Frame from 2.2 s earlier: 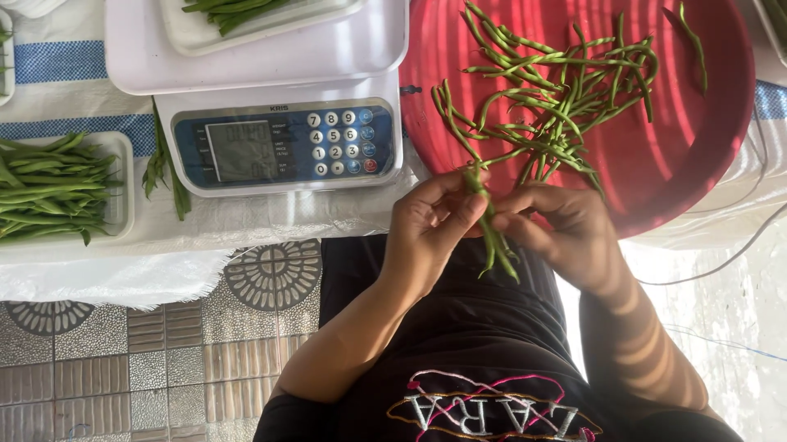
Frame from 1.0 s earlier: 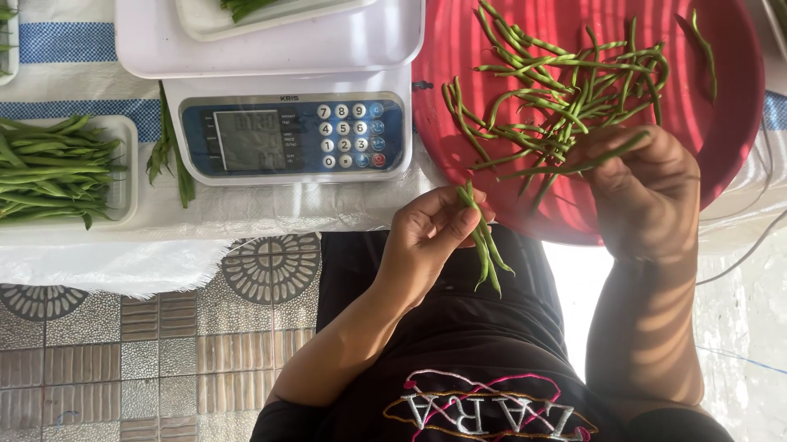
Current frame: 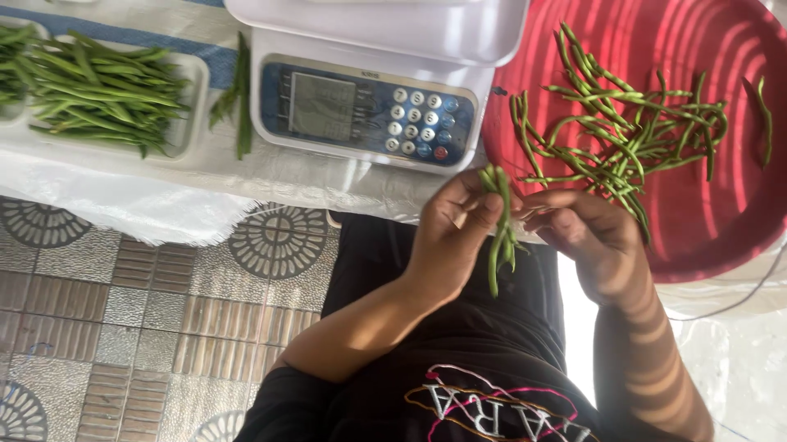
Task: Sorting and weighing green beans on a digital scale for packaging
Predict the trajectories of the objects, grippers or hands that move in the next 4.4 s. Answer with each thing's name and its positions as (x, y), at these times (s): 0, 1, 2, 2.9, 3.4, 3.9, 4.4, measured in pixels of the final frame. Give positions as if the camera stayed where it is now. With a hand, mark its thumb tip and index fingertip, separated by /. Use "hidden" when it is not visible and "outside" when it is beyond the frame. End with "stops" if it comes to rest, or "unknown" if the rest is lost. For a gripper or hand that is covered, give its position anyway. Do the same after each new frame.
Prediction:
small bunch of green beans: (502, 225) outside hidden hidden hidden hidden hidden
small bunch of green beans: hidden hidden hidden hidden (542, 163) (505, 192) (539, 205)
left hand: (501, 201)/(507, 193) (307, 158)/(269, 144) (303, 148)/(287, 136) (384, 194)/(370, 182) (531, 183)/(533, 149) (510, 193)/(514, 181) (538, 201)/(544, 189)
right hand: (557, 223)/(531, 215) outside (347, 56)/outside (643, 94)/(633, 97) (580, 187)/(565, 178) (621, 188)/(601, 176) (686, 121)/(678, 111)

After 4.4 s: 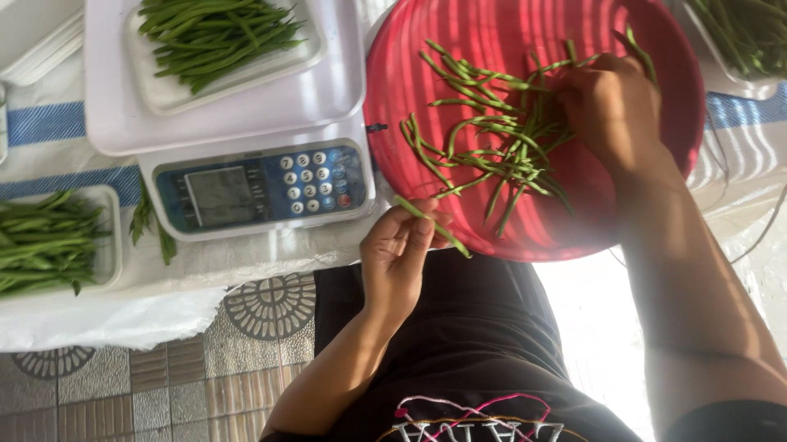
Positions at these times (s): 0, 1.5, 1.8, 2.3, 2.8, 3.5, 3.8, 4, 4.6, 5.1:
small bunch of green beans: (433, 225) (420, 232) (434, 233) (446, 238) (444, 245) (450, 261) (447, 256) (446, 257) (430, 242) (432, 247)
left hand: (427, 223)/(435, 207) (412, 226)/(420, 203) (425, 223)/(441, 221) (438, 231)/(451, 224) (443, 238)/(449, 238) (451, 252)/(456, 250) (443, 248)/(452, 248) (442, 246)/(451, 247) (424, 234)/(436, 231) (426, 235)/(434, 229)
right hand: (568, 87)/(558, 80) (513, 145)/(510, 145) (573, 124)/(578, 124) (573, 154)/(581, 152) (507, 207)/(504, 198) (474, 199)/(469, 194) (550, 156)/(544, 147) (550, 162)/(548, 164) (552, 140)/(550, 130) (474, 144)/(471, 137)

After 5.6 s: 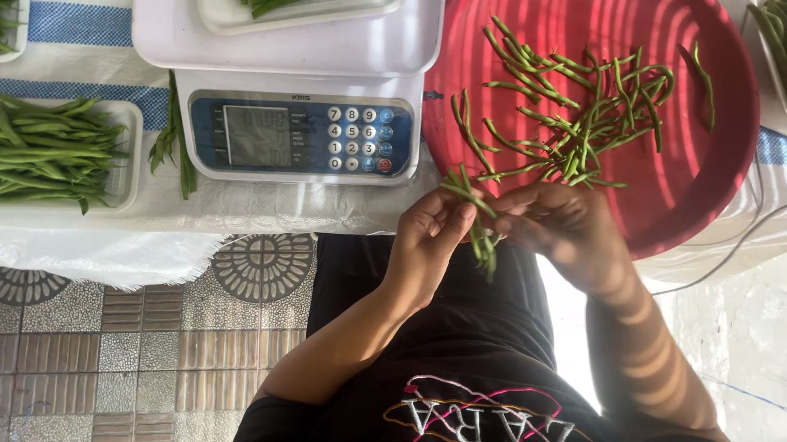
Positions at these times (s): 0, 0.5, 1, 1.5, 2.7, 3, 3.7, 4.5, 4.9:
small bunch of green beans: (476, 221) (464, 232) (455, 221) (467, 230) (452, 222) (460, 222) (465, 203) (384, 190) (318, 201)
left hand: (473, 206)/(479, 198) (464, 222)/(460, 202) (454, 210)/(450, 188) (470, 219)/(473, 198) (451, 208)/(448, 193) (460, 210)/(460, 202) (459, 193)/(461, 186) (393, 203)/(397, 180) (319, 207)/(315, 193)
right hand: (496, 228)/(493, 208) (462, 222)/(465, 213) (578, 211)/(570, 204) (557, 216)/(551, 226) (575, 169)/(555, 163) (639, 110)/(646, 113) (511, 222)/(511, 212) (418, 215)/(423, 203) (349, 205)/(348, 192)

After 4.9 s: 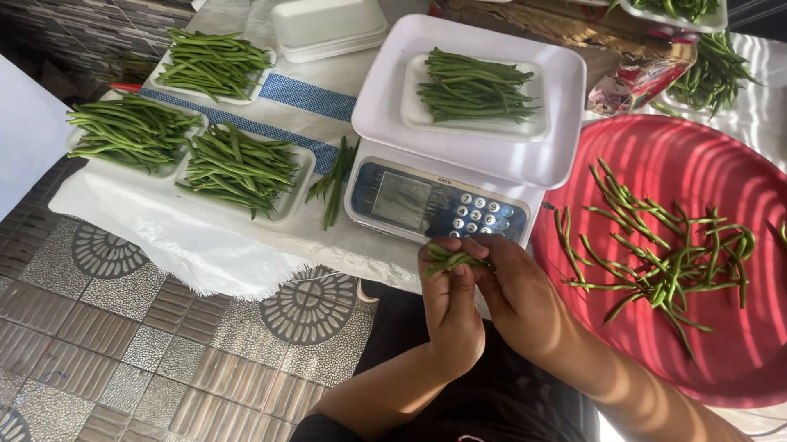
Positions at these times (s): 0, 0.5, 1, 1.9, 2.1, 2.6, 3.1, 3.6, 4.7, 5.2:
small bunch of green beans: (455, 259) (503, 66) (480, 69) hidden hidden hidden hidden hidden hidden hidden
single green bean: hidden hidden hidden hidden hidden hidden hidden (493, 47) (577, 35) (558, 58)
left hand: (461, 264)/(462, 252) (399, 218)/(372, 191) (392, 213)/(378, 197) (397, 212)/(389, 200) (413, 157)/(406, 140) (503, 58)/(512, 43) (489, 67)/(499, 62) (478, 55)/(497, 68) (484, 68)/(493, 58) (508, 20)/outside
right hand: (475, 269)/(473, 259) (526, 85)/(531, 85) (490, 75)/(493, 64) (505, 64)/(493, 38) (510, 59)/(498, 39) (537, 81)/(524, 83) (527, 63)/(516, 59) (491, 64)/(498, 54) (592, 58)/(564, 68) (578, 72)/(555, 83)

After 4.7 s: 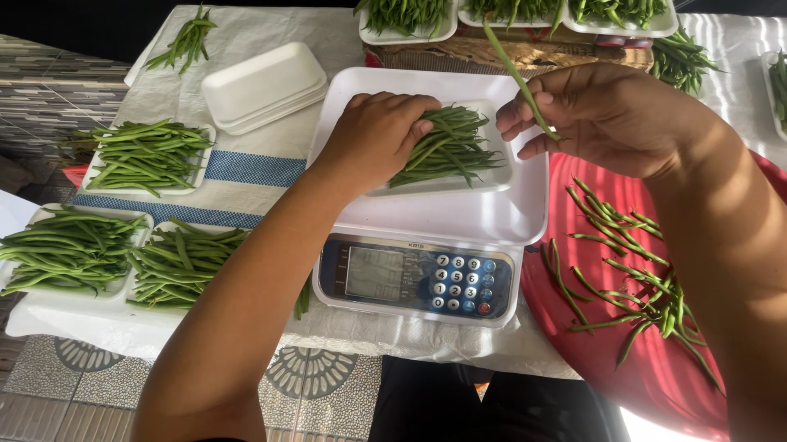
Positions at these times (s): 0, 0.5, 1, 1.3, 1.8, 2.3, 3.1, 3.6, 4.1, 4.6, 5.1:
single green bean: (519, 81) (504, 107) (355, 188) (278, 230) hidden hidden hidden hidden hidden hidden hidden
small bunch of green beans: hidden hidden hidden hidden hidden hidden (567, 396) (578, 373) (561, 354) (540, 370) (552, 380)
left hand: (428, 124)/(436, 108) (435, 96)/(441, 54) (377, 165)/(377, 168) (265, 258)/(265, 253) (302, 291)/(298, 282) (434, 342)/(443, 344) (550, 360)/(572, 369) (589, 380)/(588, 344) (566, 351)/(570, 344) (538, 358)/(538, 353) (556, 370)/(561, 354)
right hand: (541, 104)/(513, 117) (529, 120)/(507, 133) (567, 149)/(524, 147) (634, 197)/(610, 162) (777, 197)/(777, 209) (661, 212)/(669, 218) (603, 378)/(590, 368) (678, 214)/(671, 205) (667, 316)/(638, 325) (611, 391)/(585, 375) (646, 225)/(636, 213)

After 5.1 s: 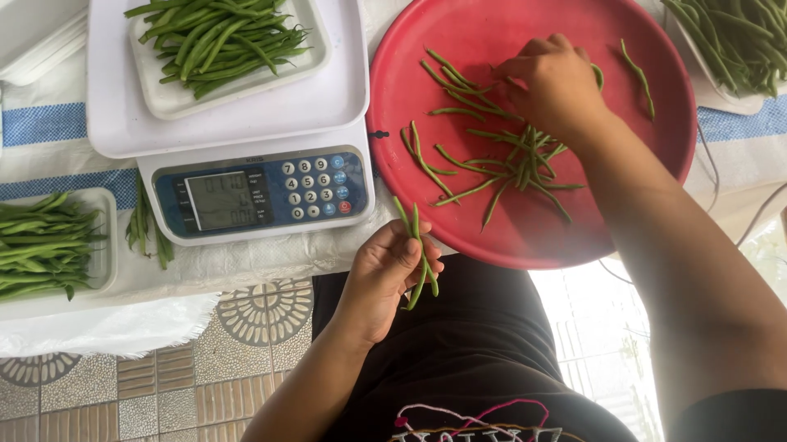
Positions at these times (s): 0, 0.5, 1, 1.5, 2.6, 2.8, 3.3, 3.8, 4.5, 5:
small bunch of green beans: (418, 254) (441, 279) (435, 304) (430, 300) (429, 234) (425, 233) (432, 239) (422, 241) (433, 244) (439, 234)
left hand: (416, 244)/(428, 229) (434, 255)/(447, 254) (440, 290)/(455, 276) (435, 286)/(450, 270) (425, 218)/(429, 198) (418, 220)/(424, 201) (427, 225)/(435, 208) (418, 227)/(426, 209) (429, 232)/(439, 210) (434, 221)/(439, 198)
right hand: (511, 86)/(500, 75) (475, 220)/(467, 231) (513, 163)/(491, 158) (523, 140)/(515, 140) (477, 250)/(470, 250) (562, 163)/(554, 160) (564, 99)/(566, 106) (638, 117)/(594, 116) (569, 97)/(578, 93) (439, 230)/(442, 221)

